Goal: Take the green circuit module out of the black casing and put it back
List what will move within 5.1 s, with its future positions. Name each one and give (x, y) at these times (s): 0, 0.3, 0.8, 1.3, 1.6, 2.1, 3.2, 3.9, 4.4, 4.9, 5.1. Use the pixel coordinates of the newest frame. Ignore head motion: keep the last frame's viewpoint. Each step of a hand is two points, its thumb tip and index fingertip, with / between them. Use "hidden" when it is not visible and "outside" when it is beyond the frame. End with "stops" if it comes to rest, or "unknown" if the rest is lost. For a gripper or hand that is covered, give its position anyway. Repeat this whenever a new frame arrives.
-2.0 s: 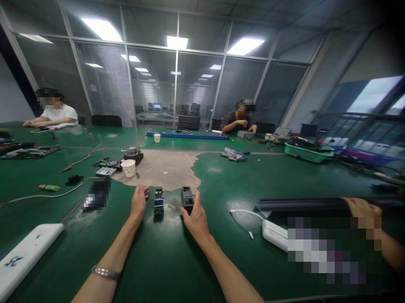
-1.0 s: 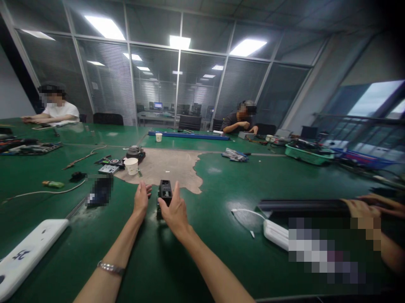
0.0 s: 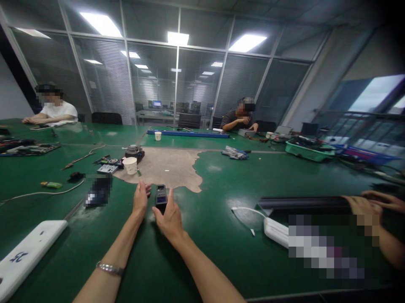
black plastic casing: (161, 198) (162, 192) (187, 194) (187, 196) (187, 194) (165, 191) (161, 199) (185, 187) (188, 196) (185, 192) (171, 192)
right hand: (157, 208)/(171, 188) (158, 200)/(174, 182) (184, 201)/(196, 185) (185, 203)/(199, 187) (184, 200)/(198, 184) (162, 199)/(177, 181) (157, 208)/(173, 186) (181, 193)/(195, 179) (185, 204)/(199, 188) (183, 198)/(196, 182) (169, 197)/(183, 179)

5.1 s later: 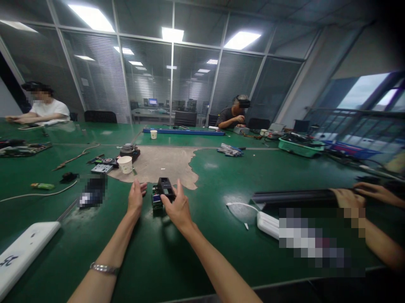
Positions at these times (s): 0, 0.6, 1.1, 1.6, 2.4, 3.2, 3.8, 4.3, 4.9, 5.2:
black plastic casing: (166, 190) (157, 195) (157, 196) (159, 190) (186, 195) (161, 191) (157, 197) (156, 197) (179, 185) (185, 192)
right hand: (164, 195)/(178, 177) (153, 201)/(168, 182) (152, 206)/(167, 186) (154, 195)/(172, 179) (184, 201)/(199, 186) (159, 197)/(172, 179) (152, 209)/(167, 186) (150, 205)/(165, 186) (175, 192)/(190, 176) (183, 199)/(197, 184)

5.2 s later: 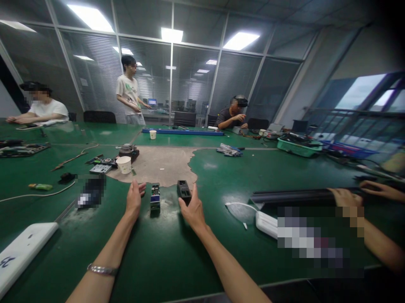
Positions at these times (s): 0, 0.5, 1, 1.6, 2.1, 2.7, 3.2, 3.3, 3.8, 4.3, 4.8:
black plastic casing: (184, 192) (188, 194) (173, 186) (155, 191) (155, 196) (154, 194) (186, 187) (187, 190) (189, 194) (176, 189) (157, 189)
right hand: (182, 199)/(196, 184) (184, 201)/(199, 185) (173, 192)/(186, 177) (151, 197)/(167, 179) (150, 208)/(166, 187) (151, 203)/(165, 184) (183, 193)/(196, 178) (186, 196)/(197, 182) (185, 201)/(199, 186) (174, 196)/(187, 179) (152, 197)/(168, 179)

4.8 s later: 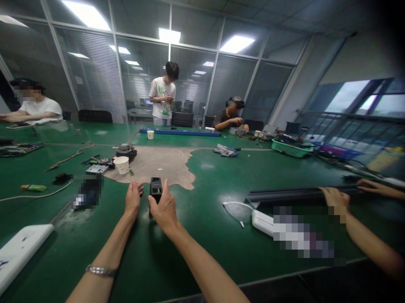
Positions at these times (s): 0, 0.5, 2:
black plastic casing: (156, 189) (153, 197) (181, 193)
right hand: (151, 197)/(167, 179) (150, 209)/(164, 188) (178, 202)/(190, 185)

